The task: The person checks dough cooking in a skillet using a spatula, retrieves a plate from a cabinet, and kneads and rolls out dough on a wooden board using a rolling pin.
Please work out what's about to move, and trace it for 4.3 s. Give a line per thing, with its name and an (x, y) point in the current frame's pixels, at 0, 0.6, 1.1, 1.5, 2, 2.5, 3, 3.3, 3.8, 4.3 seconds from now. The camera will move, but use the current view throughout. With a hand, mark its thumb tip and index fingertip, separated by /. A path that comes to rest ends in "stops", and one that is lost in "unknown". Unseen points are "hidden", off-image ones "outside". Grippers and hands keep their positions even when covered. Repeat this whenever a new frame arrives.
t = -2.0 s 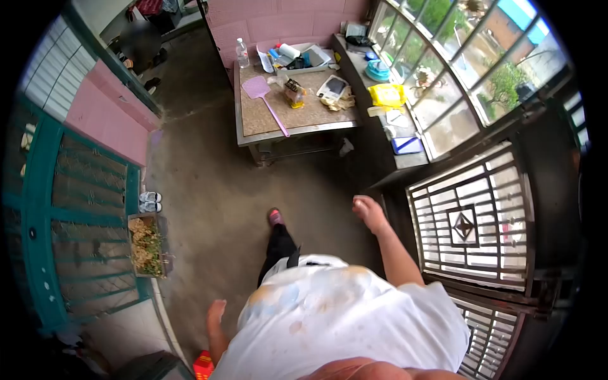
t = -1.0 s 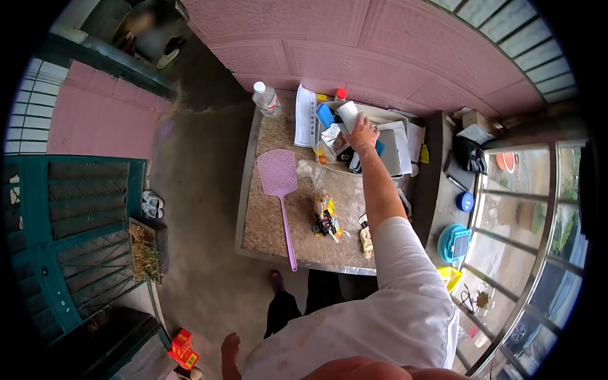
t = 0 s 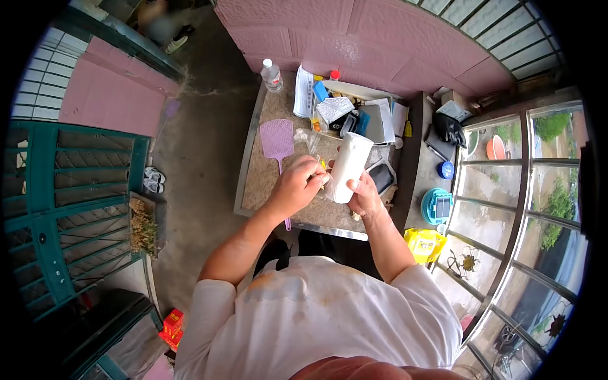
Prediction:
white toilet paper roll: (349, 167) (340, 171) (341, 175) (344, 168) (342, 179) (327, 196) (330, 180) (311, 169) (290, 173) (296, 172)
torn piece of white tissue: hidden hidden hidden hidden hidden hidden hidden (286, 195) (257, 201) (261, 206)
left hand: (323, 177)/(320, 176) (311, 188)/(310, 178) (316, 191)/(314, 192) (304, 199)/(302, 198) (253, 164)/(258, 161) (304, 208)/(303, 160) (315, 200)/(302, 201) (286, 189)/(292, 193) (248, 200)/(257, 195) (251, 201)/(264, 200)
right hand: (353, 180)/(338, 157) (353, 179)/(328, 161) (357, 182)/(327, 164) (368, 173)/(335, 150) (373, 165)/(337, 150) (336, 194)/(311, 170) (326, 176)/(329, 144) (307, 156)/(301, 133) (280, 161)/(270, 141) (284, 164)/(276, 142)

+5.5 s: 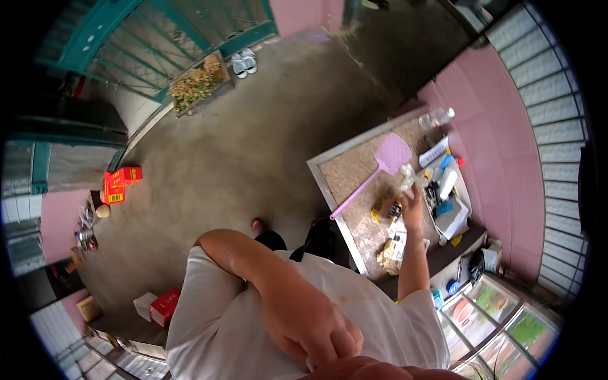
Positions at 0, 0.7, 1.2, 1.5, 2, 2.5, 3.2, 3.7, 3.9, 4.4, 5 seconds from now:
torn piece of white tissue: hidden (79, 238) (60, 294) (55, 287) (62, 290) (68, 295) (61, 288) (64, 297) (59, 298) (64, 298) (58, 291)
left hand: (310, 373)/(322, 377) (81, 247)/(77, 235) (57, 293)/(57, 288) (58, 298)/(60, 298) (64, 293)/(63, 291) (69, 298)/(69, 297) (62, 288)/(62, 288) (65, 299)/(65, 298) (59, 298)/(58, 297) (64, 299)/(64, 299) (58, 291)/(58, 291)
right hand: (401, 195)/(415, 184) (220, 164)/(228, 150) (141, 157)/(144, 150) (97, 195)/(98, 190) (125, 185)/(127, 183) (75, 237)/(76, 235) (80, 230)/(82, 229) (71, 253)/(73, 251) (73, 250)/(74, 250) (63, 261)/(64, 260) (65, 255)/(66, 254)

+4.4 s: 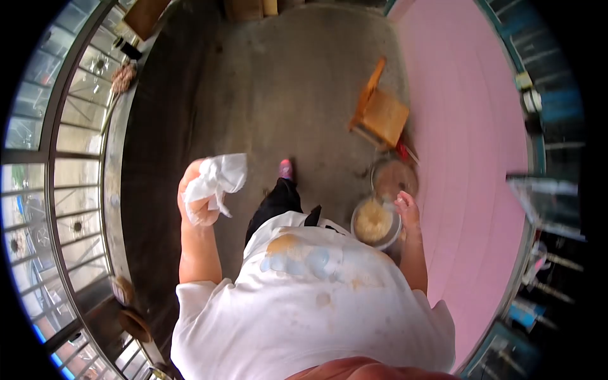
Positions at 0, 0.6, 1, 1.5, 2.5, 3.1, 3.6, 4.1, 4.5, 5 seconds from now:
torn piece of white tissue: (217, 180) outside outside outside outside outside outside outside stops
left hand: (211, 186)/(209, 168) outside outside outside outside outside outside outside stops
right hand: (400, 200)/(401, 193) (408, 139)/(406, 141) (403, 2)/(404, 3) (407, 0)/(406, 1) outside outside outside outside outside outside

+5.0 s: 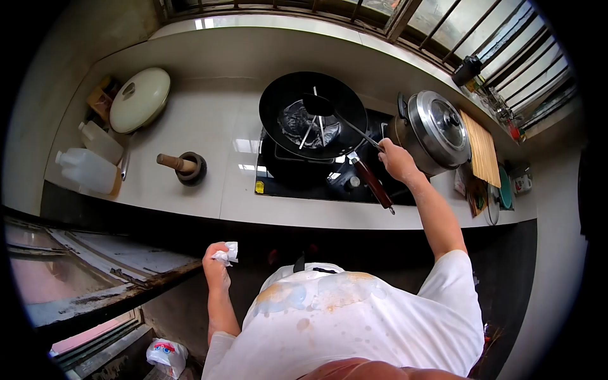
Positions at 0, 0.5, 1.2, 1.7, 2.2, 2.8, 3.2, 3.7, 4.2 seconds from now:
torn piece of white tissue: (227, 254) (241, 246) (271, 280) (306, 224) (360, 219) (353, 219) (353, 219) (353, 219) hidden
black spatula with steel handle: (344, 120) (373, 122) (399, 105) (429, 159) (456, 156) (379, 132) (376, 171) (226, 366) (240, 339)
left hand: (225, 254)/(225, 251) (240, 246)/(242, 242) (264, 277)/(266, 271) (306, 224)/(305, 220) (357, 220)/(362, 213) (269, 332)/(262, 328) (284, 327)/(280, 321) outside outside/(352, 379)
right hand: (382, 154)/(382, 145) (397, 168)/(396, 158) (405, 168)/(403, 161) (433, 201)/(425, 196) (449, 188)/(439, 180) (397, 153)/(392, 150) (384, 212)/(376, 219) (276, 371)/(282, 373) (260, 337)/(270, 337)

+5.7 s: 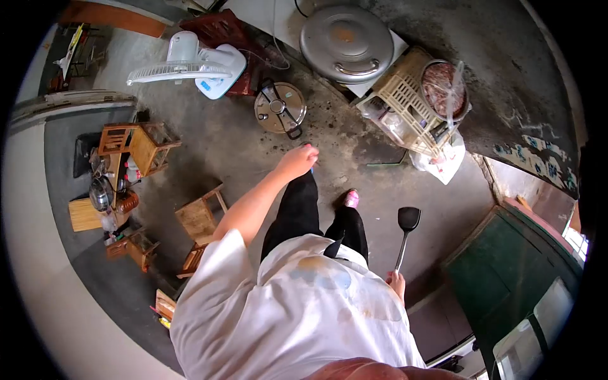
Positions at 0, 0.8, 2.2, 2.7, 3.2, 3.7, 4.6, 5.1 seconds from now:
black spatula with steel handle: (404, 242) (377, 228) (354, 87) (341, 58) (373, 66) (342, 70) (346, 74) (373, 70)
silver electric skillet lid: (346, 43) (348, 38) outside stops
left hand: (315, 159)/(315, 154) (355, 77)/(353, 74) outside stops
right hand: (397, 268)/(389, 274) (361, 261)/(351, 266) (383, 123)/(383, 114) (354, 99)/(355, 96) (395, 111)/(398, 104) (365, 110)/(368, 107) (372, 113)/(374, 110) (391, 113)/(396, 110)

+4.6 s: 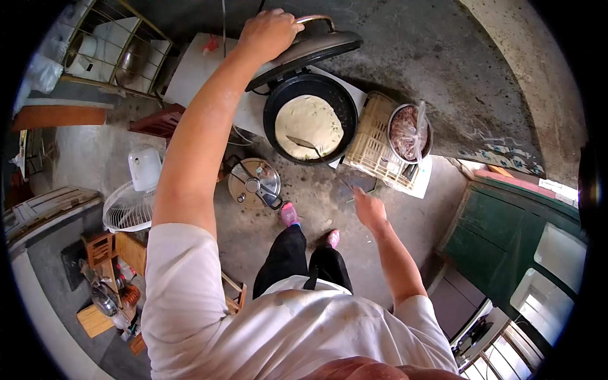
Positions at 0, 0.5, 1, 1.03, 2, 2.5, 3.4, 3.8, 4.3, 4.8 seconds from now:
black spatula with steel handle: (323, 160) (346, 145) (375, 119) (375, 119) (340, 138) (346, 146) (353, 141) (351, 140) (340, 135) (349, 134)
round dough flatbread: (309, 127) (306, 112) (306, 114) (306, 114) (316, 110) (328, 117) (338, 110) (335, 111) (323, 128) (321, 127)
left hand: (298, 25)/(286, 23) (297, 24)/(285, 22) (299, 27)/(288, 27) (299, 27)/(288, 28) (291, 24)/(278, 20) (289, 28)/(281, 29) (291, 33)/(284, 32) (292, 37)/(285, 34) (297, 38)/(286, 36) (292, 42)/(288, 38)
right hand: (357, 197)/(357, 189) (373, 188)/(375, 180) (402, 144)/(398, 134) (403, 143)/(399, 134) (356, 153)/(355, 159) (363, 162)/(362, 170) (367, 157)/(367, 163) (367, 164)/(366, 160) (365, 173)/(363, 161) (378, 167)/(373, 154)

